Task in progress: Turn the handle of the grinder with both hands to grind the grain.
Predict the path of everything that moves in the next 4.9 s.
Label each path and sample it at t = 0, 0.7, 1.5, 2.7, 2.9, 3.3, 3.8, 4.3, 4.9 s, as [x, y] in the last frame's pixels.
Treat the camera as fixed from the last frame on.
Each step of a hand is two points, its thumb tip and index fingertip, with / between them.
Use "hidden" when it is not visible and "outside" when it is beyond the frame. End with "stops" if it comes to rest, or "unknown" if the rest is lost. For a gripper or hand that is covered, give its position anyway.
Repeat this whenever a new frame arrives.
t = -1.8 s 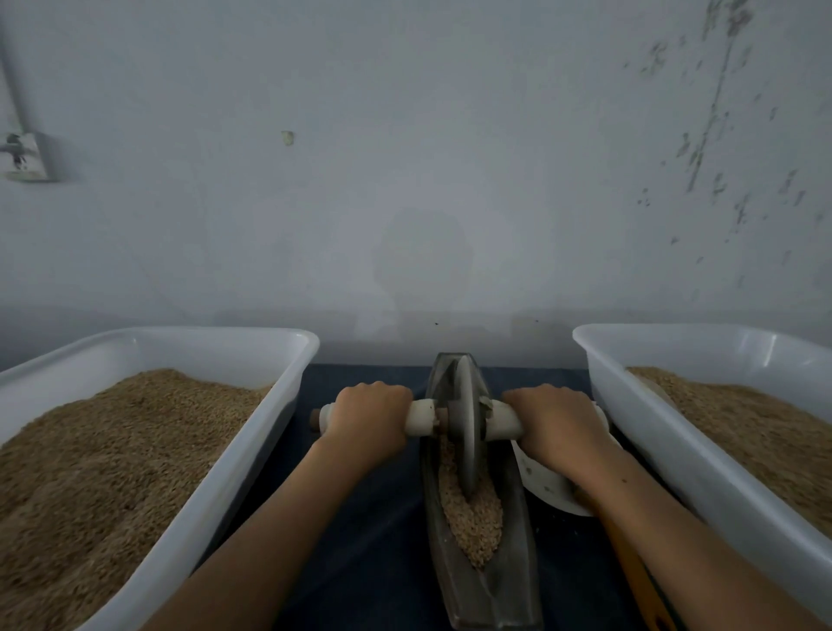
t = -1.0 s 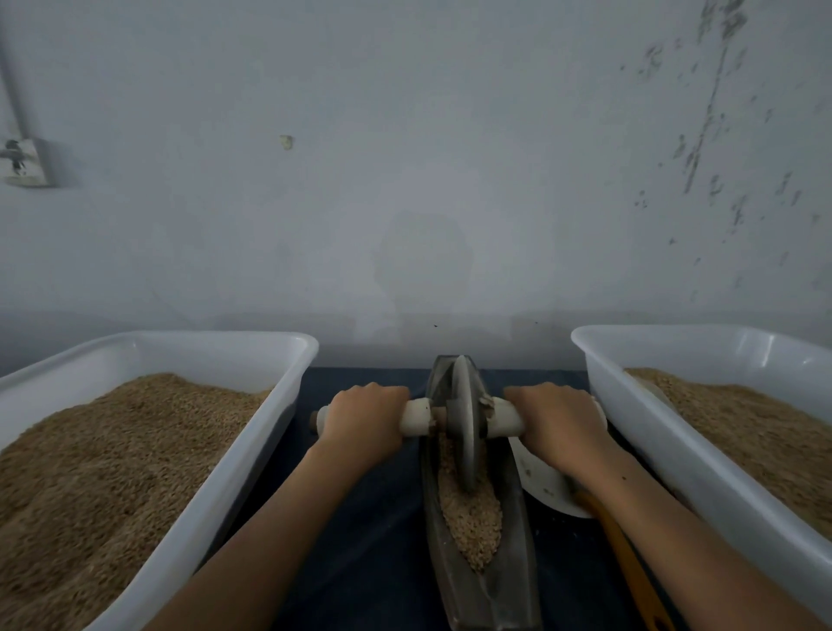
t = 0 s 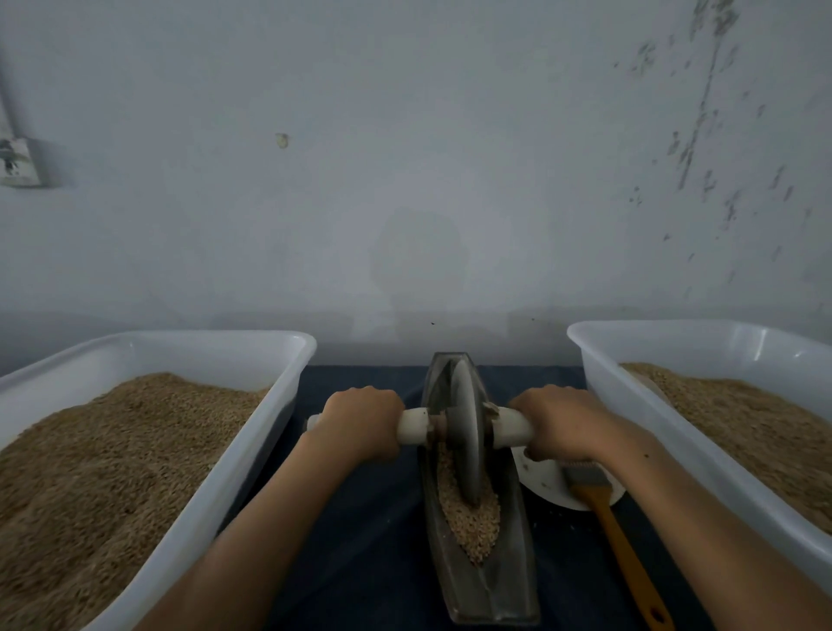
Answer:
left hand: [392, 440]/[395, 414] [394, 438]/[397, 412] [392, 450]/[393, 418] [397, 420]/[398, 402] [396, 444]/[394, 419] [396, 424]/[396, 405] [395, 433]/[397, 410] [391, 441]/[390, 417] [392, 423]/[393, 405]
right hand: [523, 449]/[506, 428] [523, 439]/[503, 425] [525, 453]/[503, 434] [513, 417]/[510, 416] [525, 458]/[503, 433] [513, 406]/[504, 403] [524, 443]/[512, 432] [517, 439]/[509, 425] [513, 429]/[514, 420]

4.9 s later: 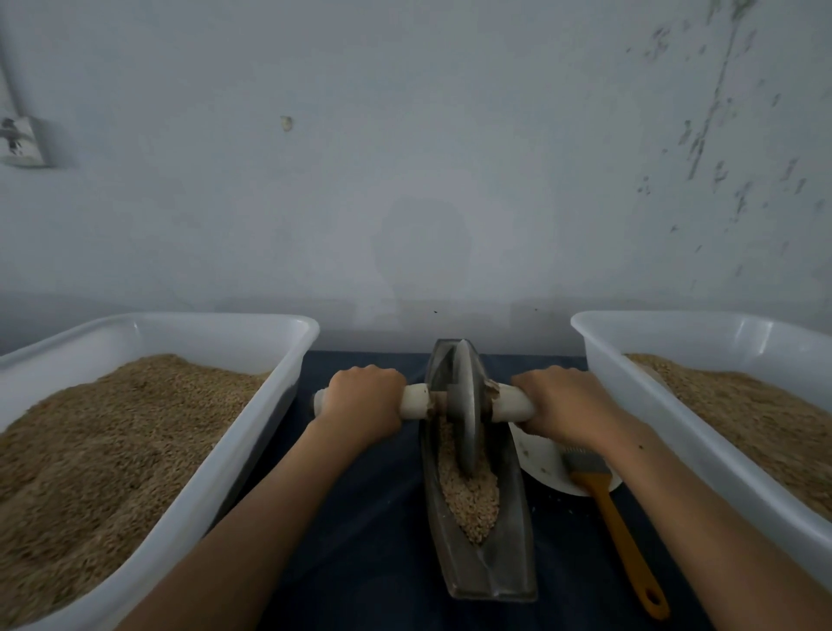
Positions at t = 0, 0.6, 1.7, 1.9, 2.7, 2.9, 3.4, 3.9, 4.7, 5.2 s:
left hand: [394, 407]/[395, 389] [392, 409]/[393, 392] [394, 428]/[393, 400] [397, 411]/[396, 392] [394, 400]/[398, 385] [397, 402]/[398, 386] [396, 403]/[397, 387] [390, 426]/[394, 397] [395, 419]/[393, 398] [396, 413]/[394, 395]
right hand: [514, 415]/[516, 406] [518, 411]/[513, 406] [530, 445]/[510, 425] [524, 432]/[512, 424] [517, 406]/[514, 404] [517, 410]/[515, 408] [522, 413]/[515, 412] [529, 451]/[509, 422] [524, 437]/[509, 421] [526, 434]/[512, 419]

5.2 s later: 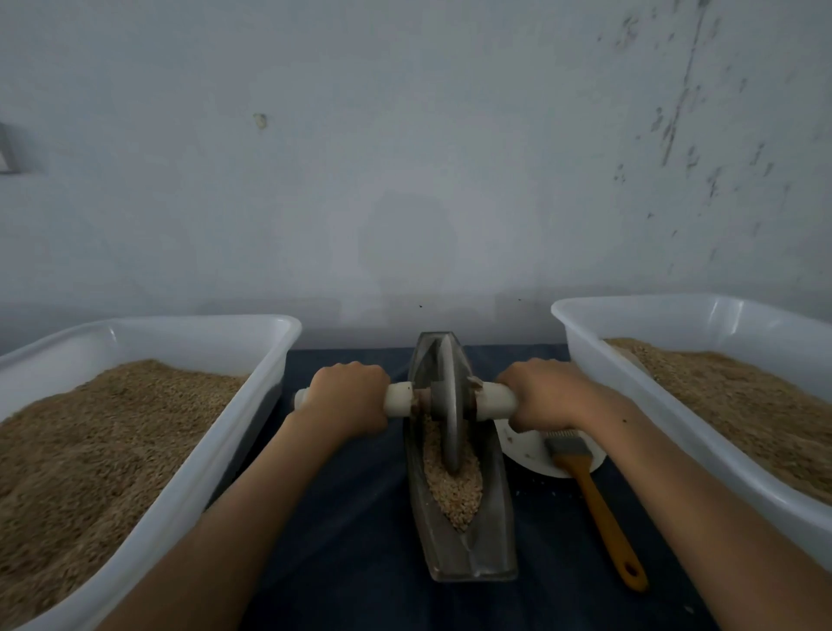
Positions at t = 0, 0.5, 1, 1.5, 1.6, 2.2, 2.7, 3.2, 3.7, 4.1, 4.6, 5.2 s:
left hand: [381, 406]/[378, 389] [384, 394]/[381, 379] [382, 412]/[380, 391] [383, 412]/[380, 393] [383, 422]/[380, 398] [382, 412]/[379, 392] [387, 396]/[390, 379] [385, 420]/[387, 396] [387, 404]/[386, 386] [388, 400]/[391, 384] [385, 423]/[385, 400] [386, 414]/[385, 395]
right hand: [509, 421]/[495, 407] [498, 387]/[495, 386] [507, 422]/[493, 409] [507, 422]/[493, 405] [510, 434]/[492, 407] [505, 412]/[492, 401] [496, 388]/[493, 389] [507, 432]/[492, 411] [503, 410]/[491, 406] [499, 395]/[490, 395] [506, 427]/[492, 416] [503, 417]/[489, 407]

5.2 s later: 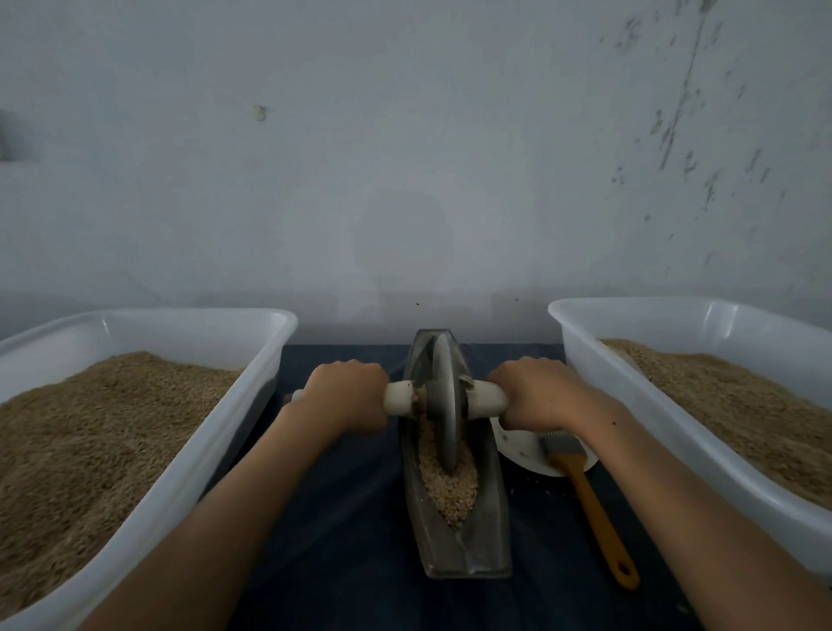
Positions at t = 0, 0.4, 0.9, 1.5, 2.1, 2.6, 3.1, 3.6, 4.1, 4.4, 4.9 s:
left hand: [382, 410]/[381, 391] [383, 386]/[383, 374] [383, 405]/[383, 385] [383, 412]/[381, 390] [383, 413]/[384, 391] [386, 393]/[386, 376] [389, 388]/[386, 375] [386, 415]/[386, 395] [387, 402]/[385, 386] [387, 403]/[385, 386] [385, 419]/[384, 397]
right hand: [499, 415]/[485, 406] [491, 384]/[488, 384] [500, 420]/[486, 408] [501, 429]/[487, 411] [499, 421]/[488, 409] [492, 390]/[486, 389] [492, 388]/[486, 387] [498, 423]/[484, 407] [492, 404]/[481, 395] [492, 403]/[481, 399] [497, 415]/[482, 403]

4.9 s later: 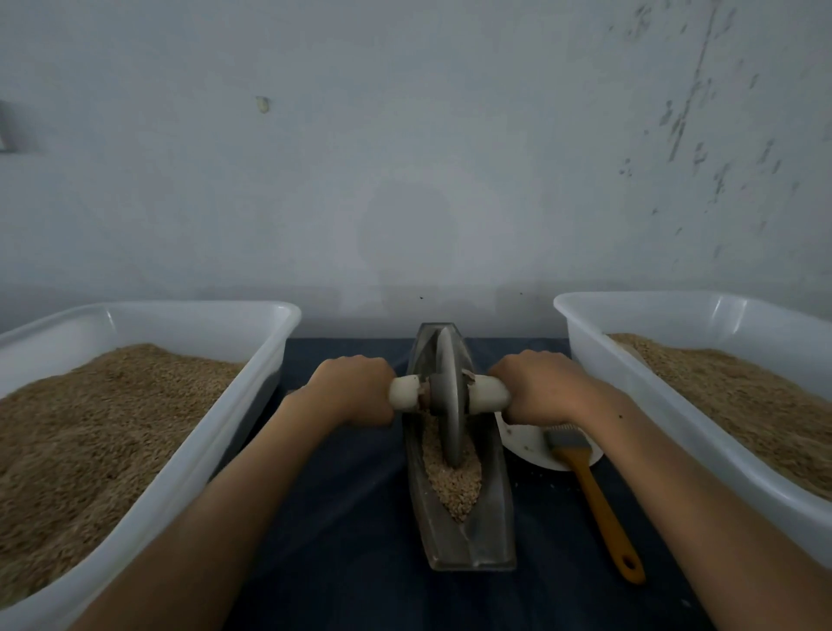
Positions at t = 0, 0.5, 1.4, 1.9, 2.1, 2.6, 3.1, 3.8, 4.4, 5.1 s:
left hand: [389, 411]/[388, 389] [391, 386]/[390, 370] [388, 413]/[389, 391] [388, 388]/[389, 371] [385, 411]/[386, 387] [389, 389]/[388, 371] [391, 388]/[391, 370] [392, 382]/[392, 367] [391, 391]/[395, 376] [392, 382]/[392, 369]
right hand: [502, 408]/[486, 397] [492, 382]/[488, 381] [505, 420]/[487, 403] [495, 381]/[488, 381] [502, 410]/[487, 397] [497, 391]/[488, 387] [495, 383]/[488, 380] stops

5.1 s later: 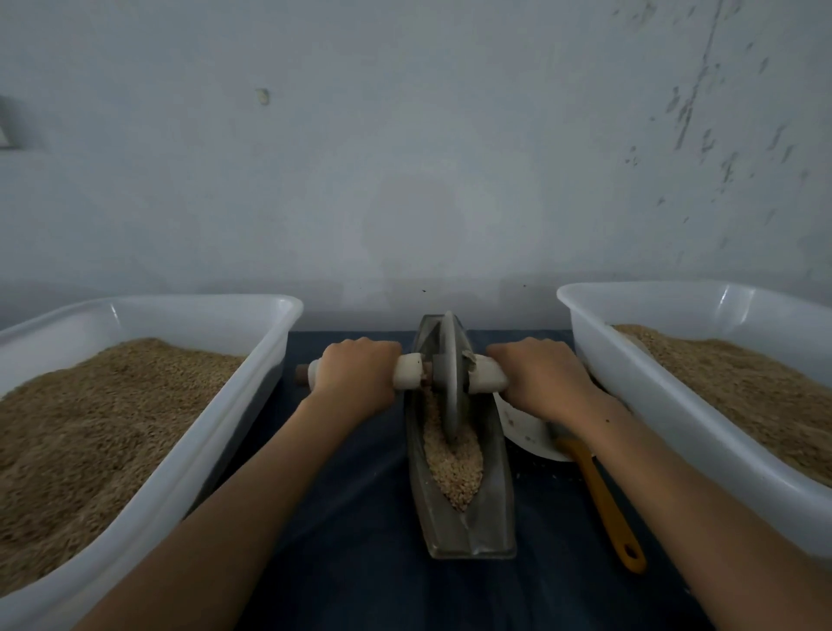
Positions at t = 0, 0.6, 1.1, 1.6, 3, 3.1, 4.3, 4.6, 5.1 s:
left hand: [394, 374]/[394, 360] [391, 380]/[392, 366] [390, 402]/[388, 379] [390, 387]/[389, 369] [391, 389]/[392, 371] [389, 399]/[390, 379] [391, 386]/[392, 368] [393, 394]/[392, 373] [389, 397]/[390, 377]
right hand: [495, 375]/[493, 374] [497, 383]/[487, 379] [507, 408]/[492, 397] [498, 382]/[489, 379] [501, 386]/[489, 382] [506, 405]/[489, 394] [499, 382]/[493, 377] [504, 412]/[493, 396] [504, 403]/[490, 389]

